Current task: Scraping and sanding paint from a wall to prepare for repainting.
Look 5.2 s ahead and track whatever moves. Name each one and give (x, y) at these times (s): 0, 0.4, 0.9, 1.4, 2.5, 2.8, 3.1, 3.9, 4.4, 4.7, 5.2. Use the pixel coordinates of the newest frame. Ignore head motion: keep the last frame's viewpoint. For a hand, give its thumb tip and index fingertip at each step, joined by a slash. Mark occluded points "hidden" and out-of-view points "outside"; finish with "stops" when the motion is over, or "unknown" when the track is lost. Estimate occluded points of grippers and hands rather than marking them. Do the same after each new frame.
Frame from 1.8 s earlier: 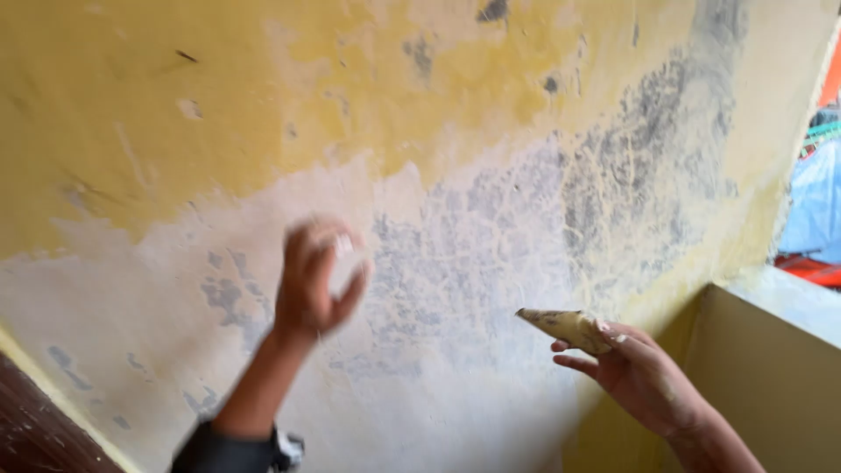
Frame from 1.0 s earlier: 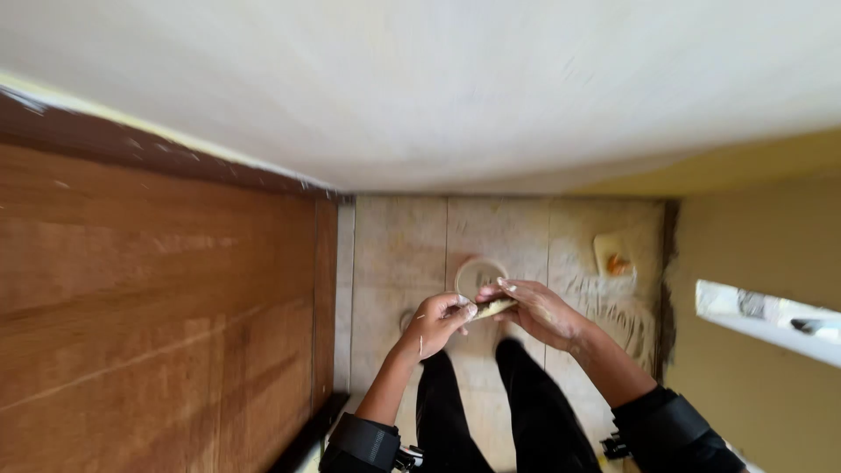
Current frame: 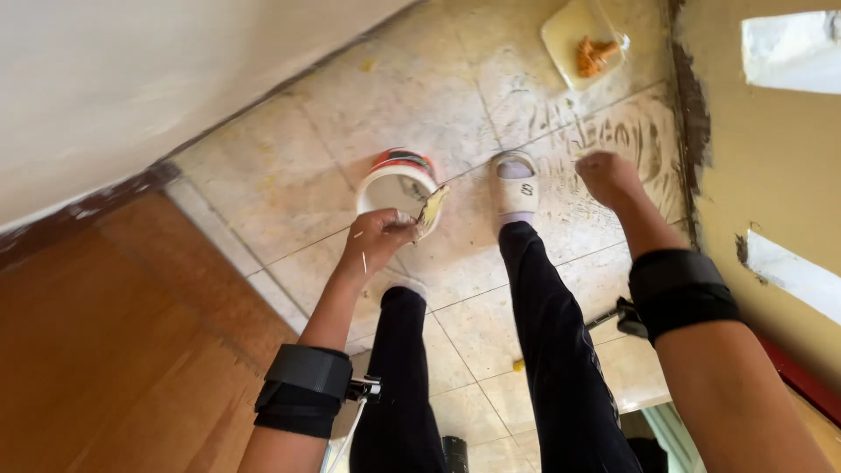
folded sandpaper piece: (431, 209) (511, 121) (520, 106) (532, 90) (602, 62) (603, 44) (595, 55) (599, 32) (585, 21) (599, 26) (573, 76)
orange rag: (594, 55) (594, 55) (625, 53) (638, 64) (638, 52) (682, 58) (679, 41) (619, 18) (610, 25) (610, 29) (609, 34)
left hand: (417, 233)/(417, 230) (499, 151)/(489, 148) (512, 132)/(506, 131) (525, 118)/(516, 119) (582, 76)/(588, 61) (589, 61)/(591, 40) (586, 65)/(602, 44) (581, 47)/(602, 17) (568, 47)/(580, 19) (579, 51)/(587, 21) (555, 88)/(559, 66)
right hand: (580, 172)/(582, 170) (574, 85)/(581, 55) (603, 66)/(605, 21) (596, 68)/(595, 54) (621, 17)/(631, 26) (660, 23)/(660, 17) (620, 30)/(648, 12) outside outside/(613, 12) outside/(610, 5) (617, 49)/(640, 35)

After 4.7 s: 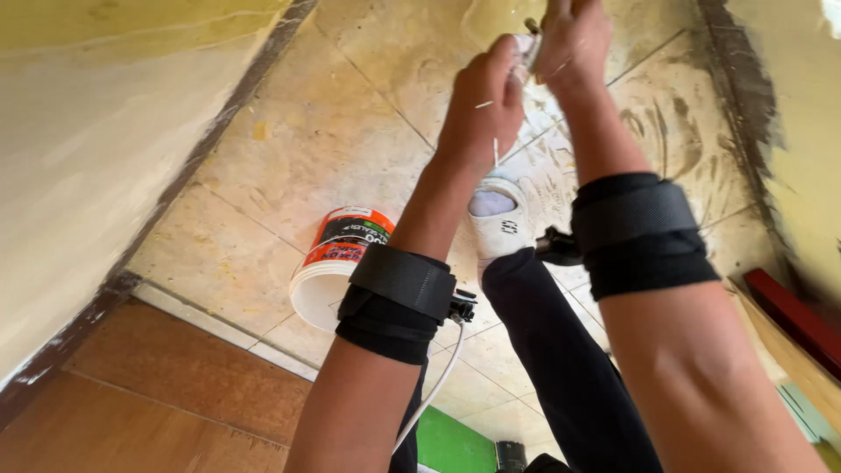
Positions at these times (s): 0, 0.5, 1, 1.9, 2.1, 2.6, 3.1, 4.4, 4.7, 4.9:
folded sandpaper piece: (531, 43) (513, 103) (529, 207) hidden hidden hidden hidden hidden hidden hidden
left hand: (514, 74)/(515, 40) (492, 119)/(495, 94) (501, 240)/(516, 200) unknown
right hand: outside/(556, 18) (578, 64)/(604, 45) (611, 212)/(581, 187) unknown

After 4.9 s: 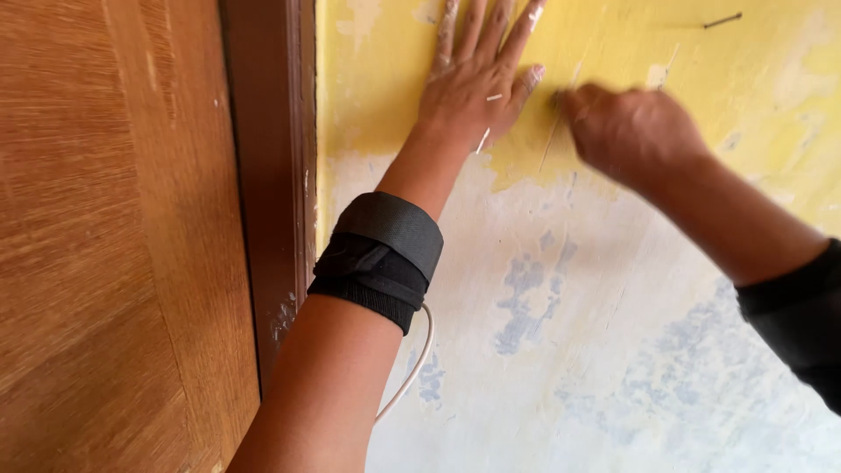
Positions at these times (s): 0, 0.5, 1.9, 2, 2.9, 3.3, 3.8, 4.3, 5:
folded sandpaper piece: (562, 100) (564, 77) (533, 138) (534, 142) (572, 101) (555, 122) (589, 78) (571, 84) (547, 95)
left hand: (541, 71)/outside (536, 72)/outside (530, 64)/outside (531, 66)/outside (534, 65)/outside (531, 50)/outside (533, 56)/outside (534, 53)/outside (527, 55)/outside
right hand: (606, 110)/(586, 86) (582, 76)/(594, 81) (534, 146)/(545, 142) (545, 150)/(547, 147) (537, 169)/(557, 102) (521, 200)/(531, 127) (550, 161)/(557, 107) (537, 158)/(537, 102) (525, 166)/(526, 98)

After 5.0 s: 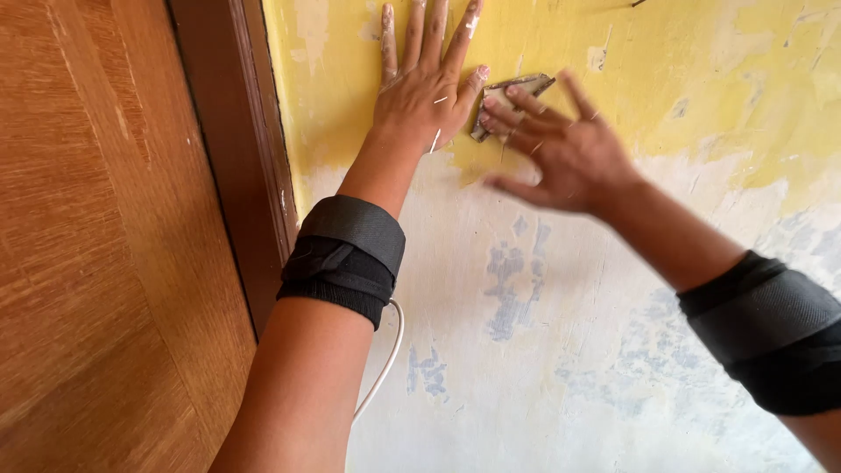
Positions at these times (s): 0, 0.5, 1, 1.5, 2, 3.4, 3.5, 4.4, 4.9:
folded sandpaper piece: (506, 101) (507, 91) (536, 84) (525, 125) (527, 129) (515, 143) (515, 139) (520, 93) (480, 109)
left hand: (483, 66)/outside (488, 56)/outside (492, 59)/outside (485, 60)/(464, 2) (442, 107)/(422, 36) (466, 169)/(415, 76) (465, 173)/(412, 79) (435, 207)/(381, 106) (410, 235)/(383, 108)
right hand: (491, 169)/(488, 105) (481, 144)/(489, 88) (491, 148)/(511, 93) (490, 180)/(501, 138) (487, 183)/(504, 134) (472, 196)/(496, 149) (471, 194)/(496, 147) (481, 150)/(502, 97) (447, 178)/(459, 128)

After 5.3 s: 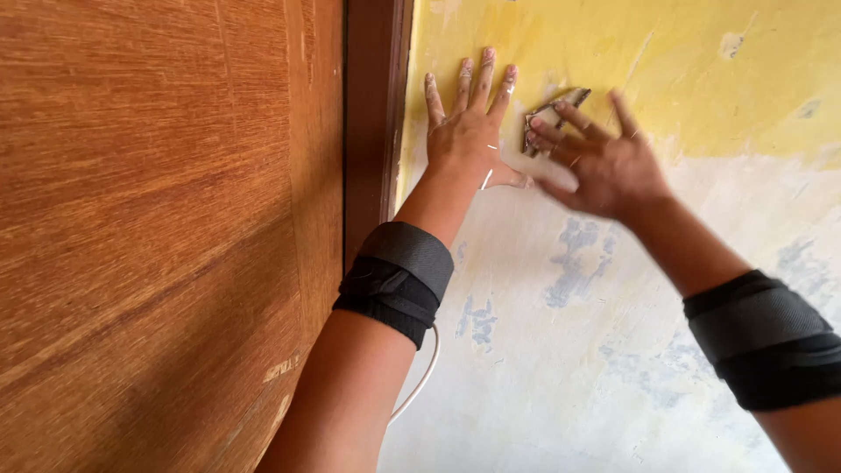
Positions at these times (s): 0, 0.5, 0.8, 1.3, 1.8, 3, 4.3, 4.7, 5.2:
folded sandpaper piece: (551, 117) (570, 96) (558, 100) (548, 104) (563, 93) (598, 122) (634, 69) (647, 74) (625, 100)
left hand: (524, 197)/(512, 63) (506, 199)/(519, 67) (510, 199)/(518, 67) (505, 195)/(520, 71) (522, 187)/(517, 71) (529, 192)/(510, 63) (530, 198)/(514, 65) (531, 194)/(514, 63) (546, 177)/(524, 69)
right hand: (536, 174)/(540, 132) (552, 155)/(554, 122) (532, 164)/(535, 123) (541, 157)/(534, 126) (541, 154)/(542, 112) (558, 178)/(575, 122) (591, 131)/(610, 76) (606, 142)/(619, 95) (587, 166)/(600, 111)

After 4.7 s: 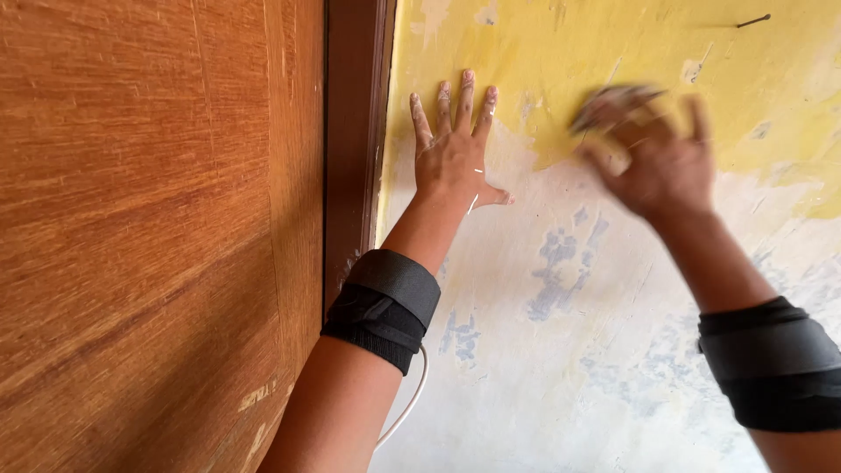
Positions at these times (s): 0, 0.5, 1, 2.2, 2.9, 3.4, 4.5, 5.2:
folded sandpaper piece: (612, 104) (593, 126) (592, 126) (579, 110) (617, 79) (579, 82) (636, 83) (645, 87)
left hand: (508, 211)/(493, 88) (521, 195)/(502, 93) (561, 213)/(594, 127) (594, 190)/(566, 119) (608, 173)/(593, 72) (574, 109)/(570, 92) (611, 95)/(609, 101) (618, 87)/(613, 92)
right hand: (577, 164)/(588, 121) (559, 186)/(571, 135) (589, 194)/(580, 161) (684, 91)/(683, 51) (697, 86)/(698, 66) (699, 88)/(702, 81) (711, 83)/(707, 84) (698, 91)/(703, 92)

